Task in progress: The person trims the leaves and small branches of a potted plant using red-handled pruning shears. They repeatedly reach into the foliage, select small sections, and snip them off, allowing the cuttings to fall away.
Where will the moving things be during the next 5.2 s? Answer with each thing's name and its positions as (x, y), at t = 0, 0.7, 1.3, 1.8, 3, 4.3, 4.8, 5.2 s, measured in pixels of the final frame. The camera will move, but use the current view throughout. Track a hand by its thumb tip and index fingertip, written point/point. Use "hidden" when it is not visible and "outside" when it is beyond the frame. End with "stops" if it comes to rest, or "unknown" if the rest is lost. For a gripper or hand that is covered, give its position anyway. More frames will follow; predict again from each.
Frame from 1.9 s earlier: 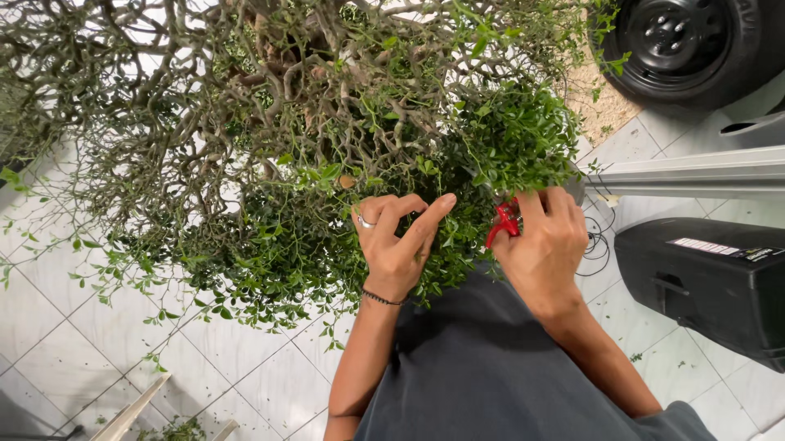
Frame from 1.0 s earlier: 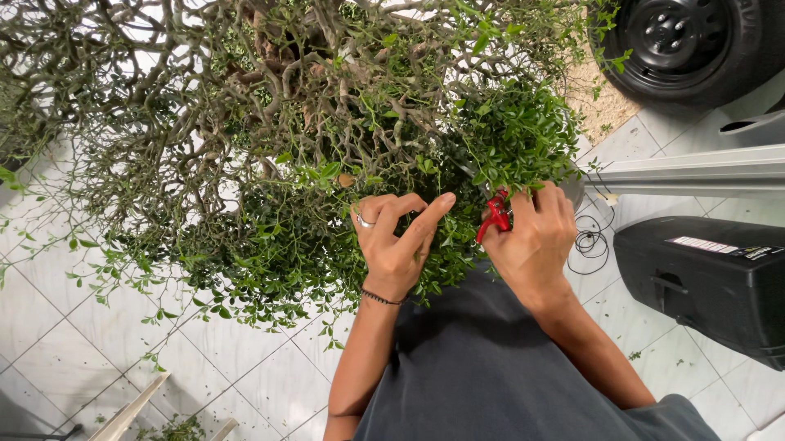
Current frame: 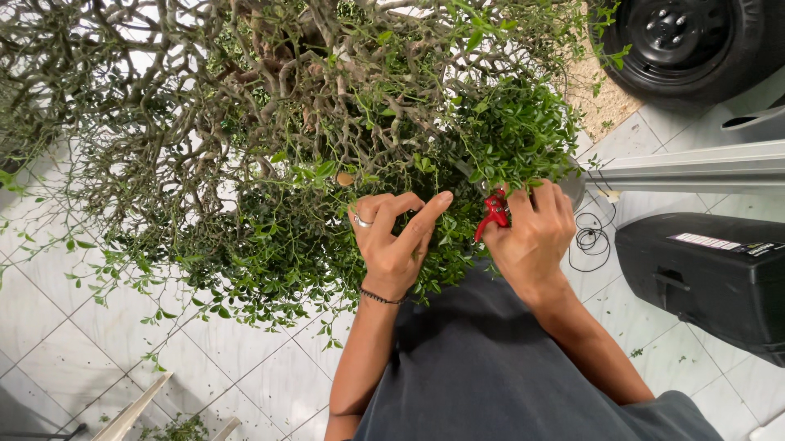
right hand: (513, 215)/(508, 201) (470, 216)/(474, 244) (481, 213)/(478, 245) (483, 210)/(481, 242) (486, 212)/(475, 241) (469, 218)/(506, 254) (471, 218)/(496, 255) (469, 227)/(476, 252)

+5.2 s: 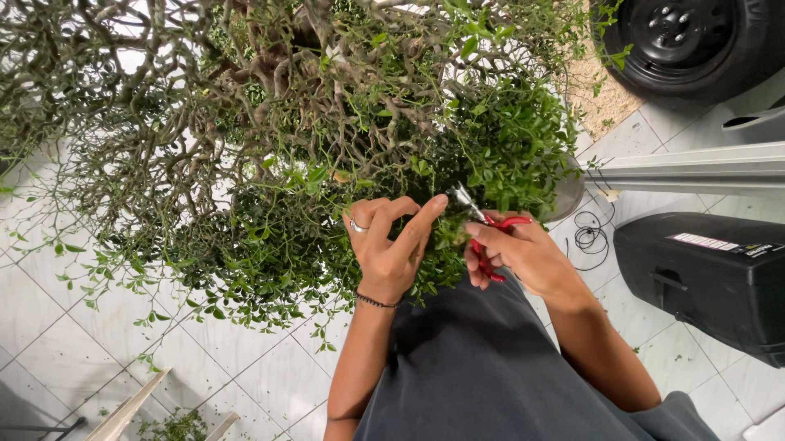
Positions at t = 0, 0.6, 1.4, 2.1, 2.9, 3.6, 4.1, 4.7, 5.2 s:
red-handled pruning shears: (485, 222) (516, 243) (489, 232) (482, 226) (481, 226) (488, 228) stops
left hand: (417, 207)/(444, 194) (443, 226)/(470, 215) (415, 215)/(449, 205) (426, 213)/(434, 208) stops
right hand: (465, 231)/(472, 256) (497, 252)/(498, 271) (480, 240)/(468, 253) (479, 232)/(479, 256) (478, 231)/(471, 257) (487, 237)/(471, 258) (490, 227)/(488, 256) (480, 233)/(476, 249) (485, 236)/(480, 257)

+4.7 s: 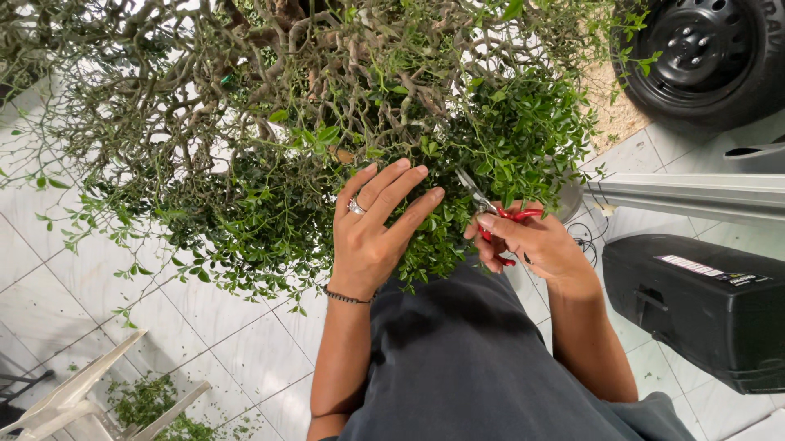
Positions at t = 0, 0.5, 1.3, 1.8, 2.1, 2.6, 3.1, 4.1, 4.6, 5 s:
red-handled pruning shears: (493, 214) (495, 215) (493, 215) (504, 214) (491, 211) (491, 206) (476, 211) (510, 206) (507, 209) (496, 228)
right hand: (483, 223)/(476, 240) (488, 227)/(480, 248) (499, 214)/(482, 247) (503, 219)/(489, 254) (496, 221)/(507, 207) (497, 218)/(508, 199) (490, 238)/(497, 199) (517, 224)/(528, 191) (522, 234)/(534, 193) (502, 258)/(514, 228)

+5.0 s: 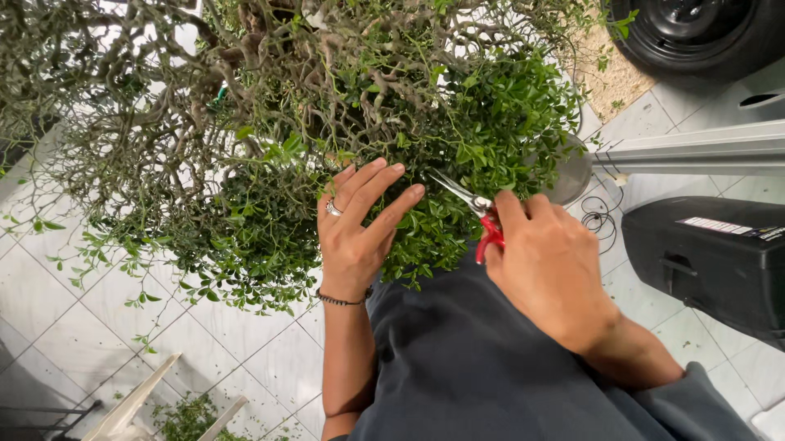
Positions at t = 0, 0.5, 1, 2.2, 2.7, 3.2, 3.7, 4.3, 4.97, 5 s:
red-handled pruning shears: (486, 213) (475, 196) (473, 206) (460, 213) (494, 223) (492, 239) (494, 242) (507, 223) (468, 194) (467, 192)
left hand: (401, 196)/(420, 187) (407, 194)/(426, 185) (412, 195)/(429, 184) (424, 197)/(438, 178) (383, 166)/(416, 119) (396, 134)/(406, 131) (393, 223)/(410, 223) (403, 189)/(424, 165) (377, 179)/(377, 168) (377, 179)/(376, 168)
right hand: (496, 243)/(504, 211) (482, 222)/(496, 196) (478, 229)/(493, 212) (450, 218)/(453, 242) (481, 228)/(487, 218) (481, 245)/(487, 239) (477, 248)/(503, 254) (487, 232)/(508, 249) (470, 217)/(477, 172) (471, 218)/(476, 171)

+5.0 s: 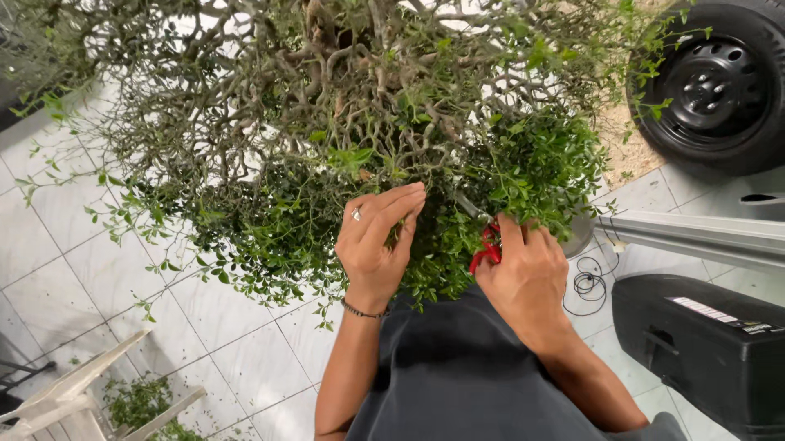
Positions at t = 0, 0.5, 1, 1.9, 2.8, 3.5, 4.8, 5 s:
red-handled pruning shears: (489, 232) (493, 234) (504, 242) (492, 241) (493, 239) stops
right hand: (488, 256)/(503, 214) (497, 251)/(504, 217) (516, 260)/(517, 226) (502, 257)/(502, 221) (509, 249)/(504, 219) (509, 255)/(507, 218) (517, 252)/(505, 218) (508, 245)/(504, 213)

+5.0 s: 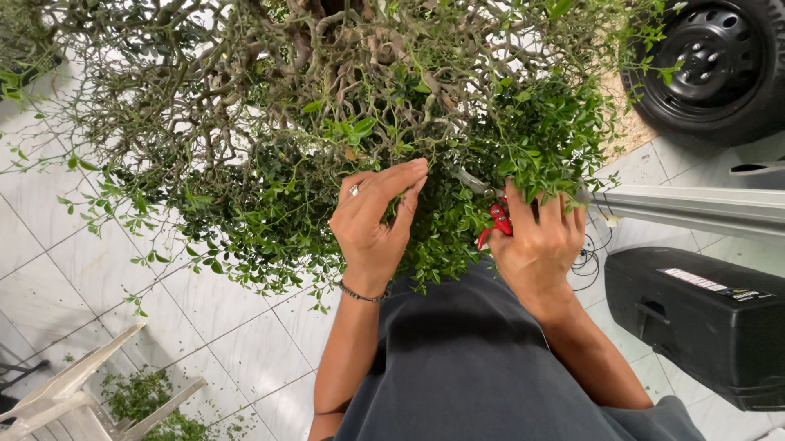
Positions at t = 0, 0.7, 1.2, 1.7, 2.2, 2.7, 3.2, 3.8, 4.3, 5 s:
red-handled pruning shears: (499, 209) (501, 211) (492, 232) (489, 222) (509, 213) (497, 214) (498, 213) (498, 200) (502, 214) (516, 184)
right hand: (513, 220)/(510, 187) (516, 224)/(514, 187) (485, 235)/(469, 252) (483, 218)/(468, 239) (499, 227)/(497, 237) (495, 231)/(507, 201) (489, 229)/(505, 199) (501, 223)/(509, 182) (519, 236)/(517, 191) (569, 154)/(575, 196)

